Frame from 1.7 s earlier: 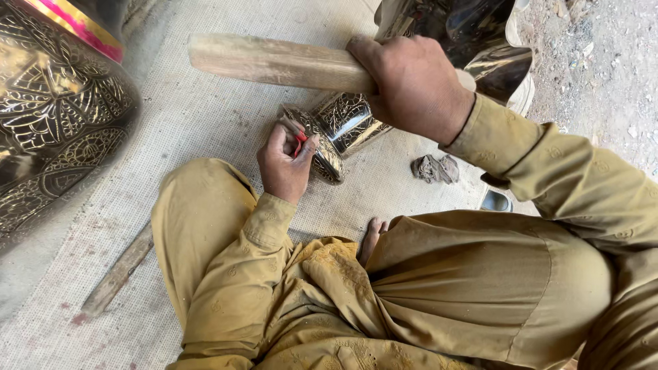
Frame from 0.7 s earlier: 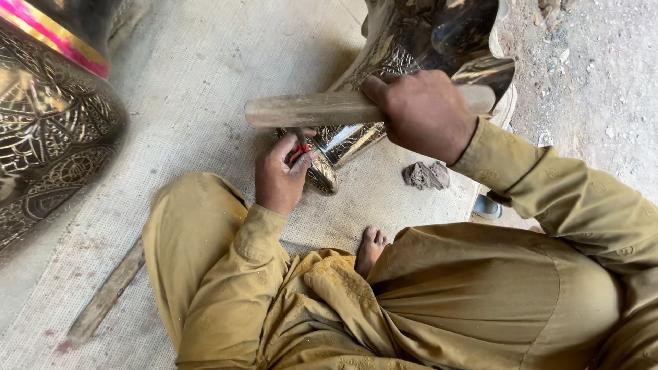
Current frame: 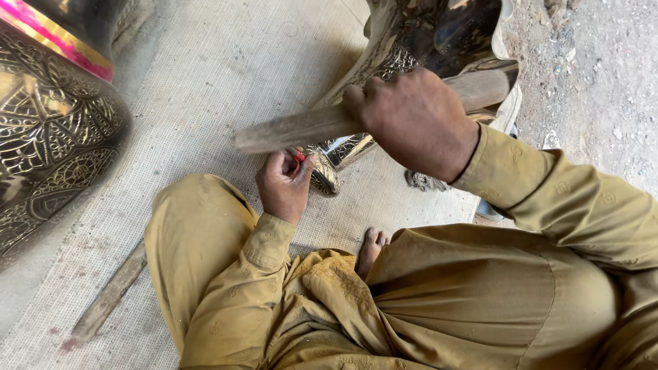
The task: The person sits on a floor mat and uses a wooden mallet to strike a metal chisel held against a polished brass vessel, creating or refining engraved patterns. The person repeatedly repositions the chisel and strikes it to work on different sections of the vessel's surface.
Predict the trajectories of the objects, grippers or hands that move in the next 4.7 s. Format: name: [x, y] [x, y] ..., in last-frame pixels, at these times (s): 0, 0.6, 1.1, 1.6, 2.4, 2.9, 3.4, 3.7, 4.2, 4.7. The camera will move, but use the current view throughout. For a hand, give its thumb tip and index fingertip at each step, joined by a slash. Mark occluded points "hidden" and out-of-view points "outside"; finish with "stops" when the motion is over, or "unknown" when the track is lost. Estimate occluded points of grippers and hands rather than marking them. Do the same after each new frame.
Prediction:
flat wooden mallet stick: [372, 113] [357, 105] [344, 107] [351, 116] [373, 116] [356, 125] [344, 117] [366, 127] [376, 129] [372, 132]
small metal chisel with red band: [298, 156] [304, 152] [309, 155] [301, 159] [307, 159] [313, 161] [311, 161] [312, 161] [304, 167] [308, 168]
left hand: [317, 153]/[302, 154] [319, 158]/[313, 144] [322, 163]/[319, 147] [319, 162]/[306, 160] [320, 165]/[314, 152] [324, 169]/[320, 154] [323, 168]/[319, 155] [323, 167]/[319, 154] [321, 166]/[307, 160] [321, 170]/[312, 163]
right hand: [365, 105]/[357, 96] [378, 103]/[367, 94] [378, 115]/[369, 106] [377, 113]/[367, 96] [377, 115]/[367, 102] [377, 127]/[367, 110] [381, 124]/[373, 111] [380, 120]/[374, 112] [372, 121]/[370, 114] [376, 124]/[370, 118]

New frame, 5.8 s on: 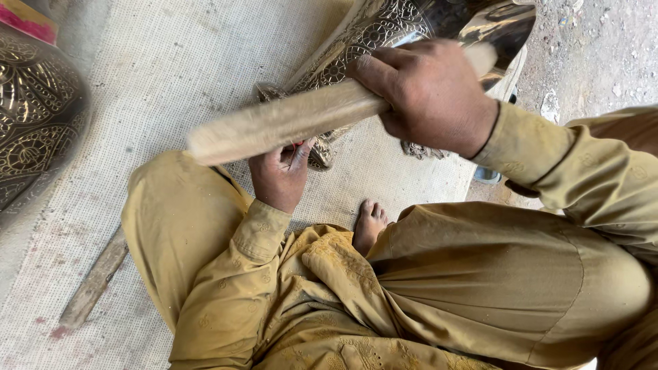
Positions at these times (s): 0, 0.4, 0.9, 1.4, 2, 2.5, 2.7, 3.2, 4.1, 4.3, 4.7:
flat wooden mallet stick: [344, 103] [372, 101] [369, 98] [365, 104] [354, 113] [365, 107] [359, 92] [364, 105] [381, 113] [375, 111] [362, 116]
small metal chisel with red band: [297, 145] [298, 144] [307, 140] [306, 146] [303, 156] [310, 145] [312, 142] [311, 149] hidden hidden hidden
left hand: [316, 141]/[304, 133] [315, 142]/[304, 137] [317, 145]/[311, 134] [320, 146]/[309, 134] [318, 148]/[307, 138] [320, 148]/[311, 140] [320, 150]/[315, 139] [322, 150]/[313, 140] [319, 153]/[309, 137] [321, 156]/[316, 145] [323, 153]/[313, 139]
right hand: [373, 83]/[367, 78] [369, 95]/[365, 82] [384, 91]/[380, 85] [383, 97]/[374, 83] [378, 106]/[372, 86] [393, 97]/[389, 89] [396, 95]/[390, 91] [396, 93]/[392, 88] [387, 104]/[389, 95] stops

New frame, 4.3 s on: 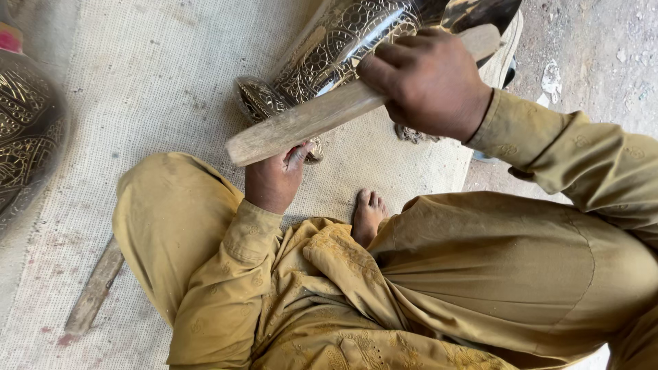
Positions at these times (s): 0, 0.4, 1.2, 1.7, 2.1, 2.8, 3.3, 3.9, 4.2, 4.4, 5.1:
flat wooden mallet stick: [363, 96] [349, 101] [396, 106] [371, 159] [371, 159] [371, 159] [371, 159] [371, 159] [365, 160] [370, 159] [333, 68]
small metal chisel with red band: hidden hidden [218, 134] [215, 132] [200, 136] [197, 99] [196, 97] [225, 107] [218, 133] [236, 136] [246, 126]
engraved brass vase with fluted rim: [377, 28] [377, 28] [377, 28] [383, 30] [380, 77] [376, 42] [377, 43] [385, 52] [376, 51] stops
left hand: [312, 146]/[305, 135] [314, 143]/[302, 129] [243, 122]/[224, 123] [222, 127]/[229, 130] [209, 134]/[220, 129] [207, 93]/[220, 93] [201, 76]/[214, 81] [233, 91]/[233, 86] [233, 127]/[227, 113] [261, 135]/[241, 115] [276, 128]/[250, 110]
right hand: [379, 82]/[376, 75] [375, 87]/[375, 76] [411, 116]/[406, 96] [408, 129]/[437, 108] [458, 112]/[472, 93] [459, 70]/[464, 66] [449, 59]/[493, 28] [441, 94]/[519, 60] [354, 177]/[366, 139] [363, 193]/[359, 158] [368, 95]/[357, 59]

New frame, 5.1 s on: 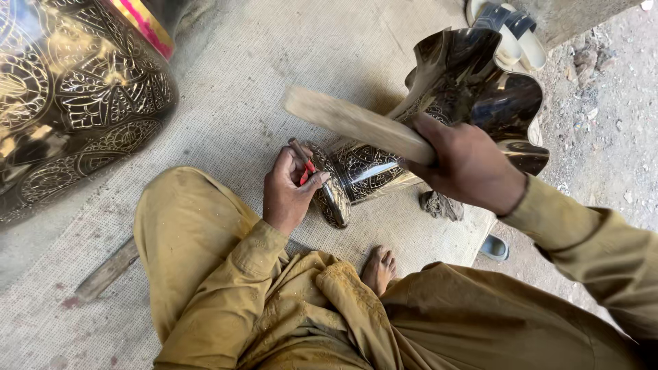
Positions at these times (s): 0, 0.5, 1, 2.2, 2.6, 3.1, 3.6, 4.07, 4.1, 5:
flat wooden mallet stick: [396, 139] [380, 119] [384, 126] [402, 140] [400, 147] [405, 144] [383, 138] [386, 147] [376, 145] [386, 145]
small metal chisel with red band: [307, 162] [321, 162] [319, 162] [324, 167] [316, 174] [322, 172] [322, 175] [319, 181] [319, 181] [325, 182]
left hand: [330, 170]/[315, 151] [337, 173]/[333, 153] [339, 173]/[329, 156] [339, 180]/[335, 158] [335, 179]/[322, 169] [337, 183]/[333, 164] [339, 183]/[334, 164] [338, 182]/[328, 174] [338, 182]/[327, 173] [340, 188]/[334, 174]
right hand: [413, 166]/[413, 138] [407, 131]/[395, 120] [406, 130]/[394, 117] [416, 146]/[403, 131] [402, 137]/[395, 131] [413, 143]/[404, 135] [408, 155]/[399, 135] [405, 149]/[394, 136] [405, 149]/[394, 138] [411, 151]/[398, 143]

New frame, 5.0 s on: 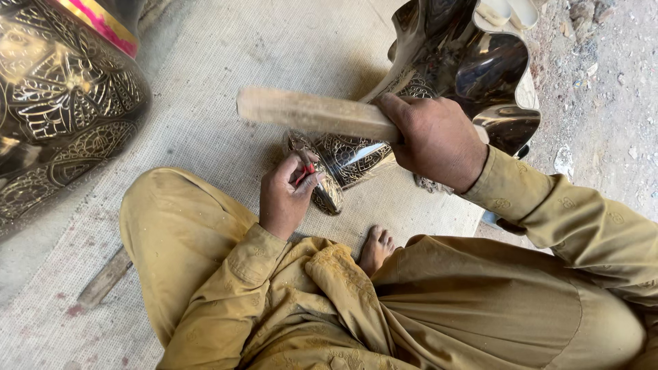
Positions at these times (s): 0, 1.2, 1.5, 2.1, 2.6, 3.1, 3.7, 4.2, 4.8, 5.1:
flat wooden mallet stick: [365, 121] [373, 135] [355, 133] [372, 140] [363, 131] [381, 151] [368, 143] [381, 154] [366, 155] [379, 158]
small metal chisel with red band: [309, 166] [313, 171] [310, 175] [313, 176] [314, 177] [312, 183] [319, 181] [318, 187] [315, 188] [322, 188]
left hand: [325, 172]/[318, 157] [327, 178]/[322, 162] [327, 176]/[316, 173] [327, 183]/[322, 169] [328, 181]/[320, 171] [328, 182]/[315, 177] [329, 188]/[324, 178] [332, 188]/[322, 181] [330, 187]/[320, 181] [333, 193]/[329, 182]
right hand: [394, 125]/[380, 118] [391, 137]/[380, 125] [387, 132]/[372, 123] [394, 141]/[385, 127] [394, 138]/[383, 128] [385, 143]/[380, 137] [397, 147]/[390, 136] [391, 144]/[388, 140] [389, 150]/[389, 144] [394, 154]/[388, 144]

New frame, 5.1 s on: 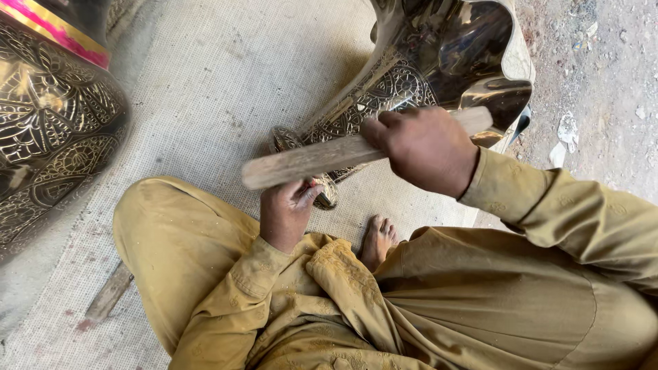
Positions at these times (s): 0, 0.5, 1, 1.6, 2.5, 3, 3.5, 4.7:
flat wooden mallet stick: [367, 147] [369, 149] [364, 153] [353, 149] [365, 164] [371, 150] [647, 29] outside
small metal chisel with red band: [313, 183] [311, 187] [314, 187] [317, 188] [316, 189] [316, 190] [301, 132] [241, 92]
engraved brass vase with fluted rim: [398, 95] [398, 95] [398, 95] [398, 95] [398, 95] [398, 95] [406, 87] [392, 49]
left hand: [324, 187]/[319, 176] [324, 187]/[312, 176] [323, 188]/[314, 175] [324, 195]/[320, 181] [323, 195]/[313, 179] [325, 194]/[317, 183] [317, 135]/[310, 129] [256, 90]/[249, 83]
right hand: [383, 141]/[375, 131] [379, 138]/[374, 132] [374, 152]/[371, 137] [386, 155]/[380, 138] [377, 153]/[373, 141] [385, 142]/[383, 135] [565, 67]/[627, 15] [434, 14]/outside

